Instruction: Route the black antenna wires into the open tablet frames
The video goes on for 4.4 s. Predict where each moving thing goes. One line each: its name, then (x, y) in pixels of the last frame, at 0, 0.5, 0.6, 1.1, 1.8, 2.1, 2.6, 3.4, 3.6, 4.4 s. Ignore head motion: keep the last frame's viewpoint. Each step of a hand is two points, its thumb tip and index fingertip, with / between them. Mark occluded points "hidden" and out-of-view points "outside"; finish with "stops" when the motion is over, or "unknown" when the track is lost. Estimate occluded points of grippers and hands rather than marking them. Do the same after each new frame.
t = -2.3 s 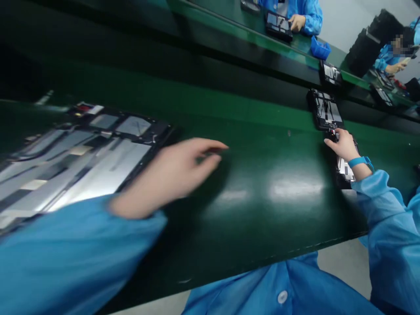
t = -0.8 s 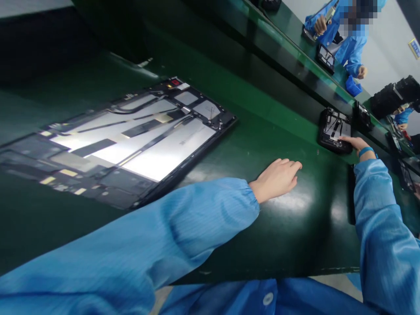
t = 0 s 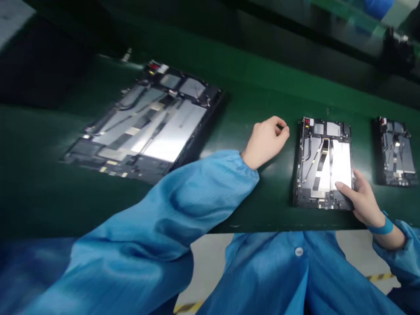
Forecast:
open tablet frame: (325, 164) (318, 176) (315, 176) (318, 177) (320, 176) (319, 175) (321, 176) (319, 178) (318, 177) (317, 174)
left hand: (285, 130)/(286, 131) (292, 142)/(289, 147) (291, 142)/(288, 146) (272, 155)/(271, 145) (295, 156)/(290, 148) (295, 156)/(291, 148) (293, 151)/(292, 151) (307, 159)/(301, 155) (304, 165)/(304, 157) (301, 164)/(305, 156)
right hand: (335, 182)/(340, 168) (319, 134)/(324, 137) (305, 124)/(311, 130) (318, 146)/(315, 150) (319, 160)/(316, 166) (319, 153)/(315, 156) (323, 162)/(321, 168) (329, 156)/(323, 156) (331, 163)/(330, 161) (336, 156)/(339, 155)

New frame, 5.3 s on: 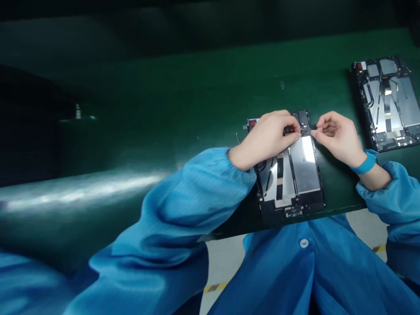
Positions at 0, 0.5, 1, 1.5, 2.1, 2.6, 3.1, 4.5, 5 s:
left hand: (297, 134)/(297, 137) (300, 131)/(304, 132) (295, 126)/(298, 130) (294, 123)/(298, 122) (243, 174)/(252, 177) (268, 188)/(262, 153) (263, 187)/(255, 158) (256, 165)/(240, 160) (256, 153)/(238, 144)
right hand: (311, 133)/(317, 129) (308, 129)/(321, 125) (303, 132)/(310, 123) (307, 132)/(312, 122) (254, 186)/(251, 184) (274, 170)/(271, 179) (258, 152)/(256, 164) (259, 142)/(253, 147) (262, 132)/(255, 131)

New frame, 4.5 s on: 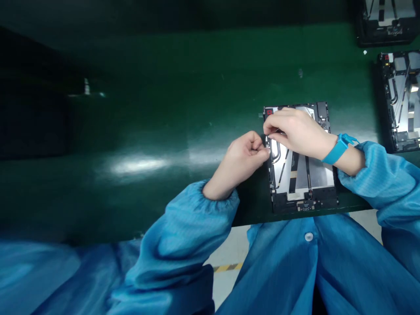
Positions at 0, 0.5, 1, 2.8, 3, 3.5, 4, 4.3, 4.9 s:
open tablet frame: (301, 158) (302, 159) (300, 160) hidden (67, 153) stops
open tablet frame: (387, 18) (387, 18) (387, 18) outside outside (278, 51) (278, 176) (297, 171) (291, 170)
left hand: (268, 156)/(253, 150) (269, 144)/(253, 133) (275, 129)/(258, 129) (257, 136)/(265, 131) (261, 135)/(268, 129) (243, 129)/(248, 122) (270, 137)/(274, 139) (276, 137)/(275, 140) (263, 135)/(262, 129)
right hand: (272, 132)/(266, 138) (276, 123)/(269, 121) (279, 123)/(272, 122) outside outside (322, 82)/(322, 81) (337, 148)/(339, 141) (281, 102)/(296, 101) (297, 130)/(291, 132)

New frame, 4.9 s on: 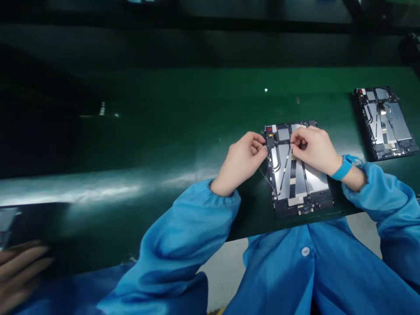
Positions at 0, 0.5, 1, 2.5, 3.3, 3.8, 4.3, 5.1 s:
left hand: (265, 150)/(264, 145) (272, 154)/(263, 146) (267, 146)/(265, 149) (279, 159)/(281, 153) (304, 141)/(303, 144) (304, 139)/(304, 142) (314, 134)/(312, 138) (305, 132)/(306, 135)
right hand: (295, 145)/(291, 146) (294, 154)/(290, 156) (298, 157)/(288, 155) (308, 145)/(300, 144) (315, 142)/(315, 137) (317, 143)/(317, 137) (313, 131)/(320, 126) (313, 139)/(315, 132)

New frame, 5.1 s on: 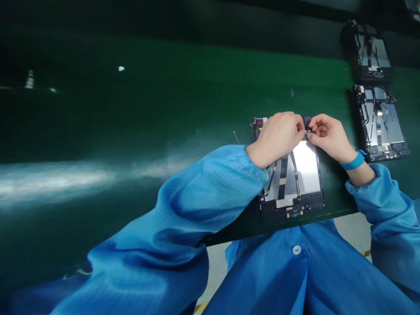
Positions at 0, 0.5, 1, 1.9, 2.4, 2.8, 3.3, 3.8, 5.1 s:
left hand: (299, 130)/(299, 132) (280, 138)/(283, 125) (253, 162)/(259, 165) (264, 184)/(258, 159) (264, 176)/(256, 159) (263, 170)/(254, 160) (264, 170)/(253, 163) (261, 167)/(250, 158) (262, 148)/(244, 133)
right hand: (307, 137)/(309, 130) (309, 132)/(314, 124) (272, 174)/(272, 170) (277, 168)/(275, 176) (265, 156)/(261, 165) (266, 155)/(260, 163) (268, 152)/(263, 161) (268, 144)/(262, 149) (268, 133)/(261, 132)

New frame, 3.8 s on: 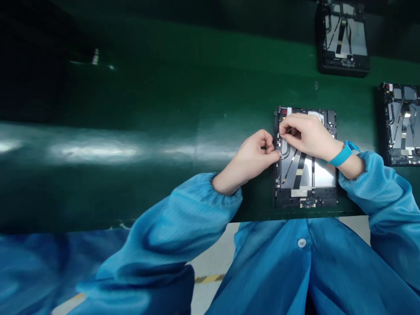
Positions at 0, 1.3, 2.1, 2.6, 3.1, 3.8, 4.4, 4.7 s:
open tablet frame: (306, 158) (308, 158) (309, 158) (309, 157) (308, 158) (307, 157) (269, 139) (149, 119)
left hand: (279, 156)/(270, 146) (281, 137)/(267, 121) (283, 135)/(267, 123) (284, 134)/(268, 123) (286, 127)/(273, 122) (275, 142)/(279, 135) (244, 134)/(238, 114) (123, 110)/(110, 74)
right hand: (287, 135)/(282, 138) (289, 123)/(282, 122) (292, 125)/(285, 124) (292, 125)/(287, 124) (294, 122)/(290, 122) (317, 145)/(327, 119) (313, 136)/(316, 115) (305, 143)/(303, 125)

